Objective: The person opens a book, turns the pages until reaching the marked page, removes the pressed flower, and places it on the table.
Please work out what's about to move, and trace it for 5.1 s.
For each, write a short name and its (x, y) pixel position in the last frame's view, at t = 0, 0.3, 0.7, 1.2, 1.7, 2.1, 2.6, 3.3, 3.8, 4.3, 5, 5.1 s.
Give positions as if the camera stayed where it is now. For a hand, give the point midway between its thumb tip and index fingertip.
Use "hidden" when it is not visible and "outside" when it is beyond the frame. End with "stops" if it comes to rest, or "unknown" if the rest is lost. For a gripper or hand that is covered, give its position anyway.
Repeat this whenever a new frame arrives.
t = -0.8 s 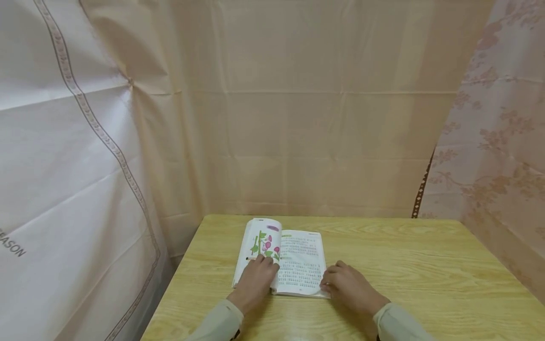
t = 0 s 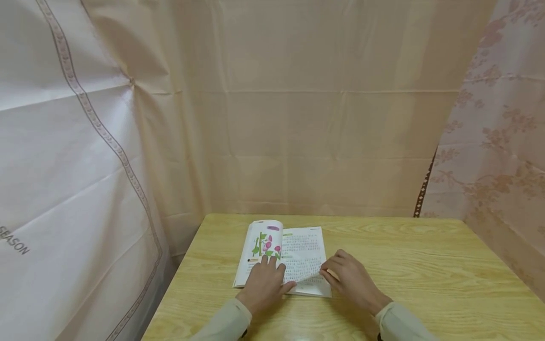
left hand: (287, 279) (283, 270) (287, 266) (273, 270) (276, 272) (285, 282) (281, 261) (272, 266) (280, 273) (285, 281) (280, 253) (279, 252)
right hand: (322, 272) (321, 264) (320, 290) (320, 290) (321, 290) (321, 277) (321, 275) (321, 289) (322, 285) (322, 276) (320, 286) (320, 288)

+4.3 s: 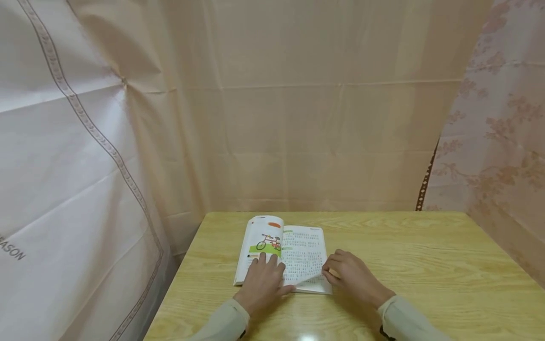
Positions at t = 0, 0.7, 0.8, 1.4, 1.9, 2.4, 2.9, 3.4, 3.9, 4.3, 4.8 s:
left hand: (287, 280) (281, 252) (280, 251) (276, 263) (274, 268) (287, 282) (285, 281) (285, 258) (288, 269) (283, 267) (280, 271)
right hand: (324, 274) (321, 284) (321, 286) (322, 286) (322, 284) (324, 278) (323, 275) (321, 281) (323, 288) (324, 288) (324, 283)

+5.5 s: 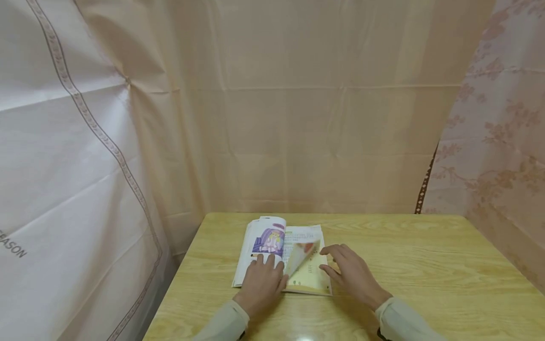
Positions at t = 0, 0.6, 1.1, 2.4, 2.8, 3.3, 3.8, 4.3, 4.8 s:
left hand: (283, 273) (275, 257) (269, 266) (282, 273) (284, 257) (282, 266) (278, 270) (283, 278) (291, 285)
right hand: (321, 263) (321, 288) (322, 289) (322, 268) (321, 286) (323, 288) (323, 287) (326, 283) (324, 270)

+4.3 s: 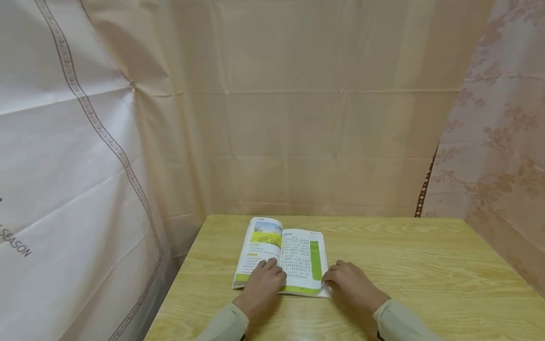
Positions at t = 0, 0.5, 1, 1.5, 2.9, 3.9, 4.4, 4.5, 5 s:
left hand: (283, 280) (291, 286) (284, 269) (271, 254) (291, 289) (272, 264) (271, 275) (273, 276) (287, 280)
right hand: (325, 284) (323, 272) (320, 283) (322, 289) (323, 280) (320, 288) (321, 285) (320, 288) (316, 291)

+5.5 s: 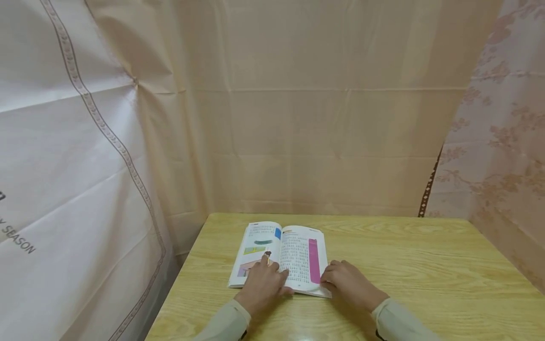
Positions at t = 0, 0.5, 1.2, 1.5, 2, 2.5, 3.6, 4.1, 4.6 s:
left hand: (291, 282) (289, 281) (273, 257) (274, 254) (277, 273) (289, 286) (274, 265) (279, 275) (286, 286)
right hand: (323, 285) (321, 268) (319, 287) (320, 286) (322, 287) (320, 272) (319, 287) (321, 290) (319, 274)

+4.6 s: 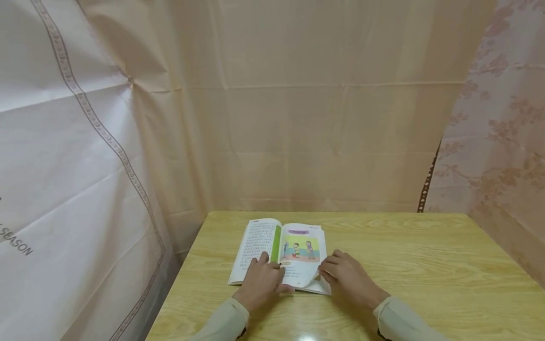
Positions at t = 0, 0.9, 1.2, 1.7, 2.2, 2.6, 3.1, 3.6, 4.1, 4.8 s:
left hand: (287, 284) (278, 257) (271, 247) (282, 272) (293, 279) (288, 279) (282, 270) (276, 251) (282, 273) (288, 285)
right hand: (319, 272) (317, 283) (317, 284) (318, 284) (320, 282) (320, 267) (316, 282) (319, 284) (320, 284) (321, 267)

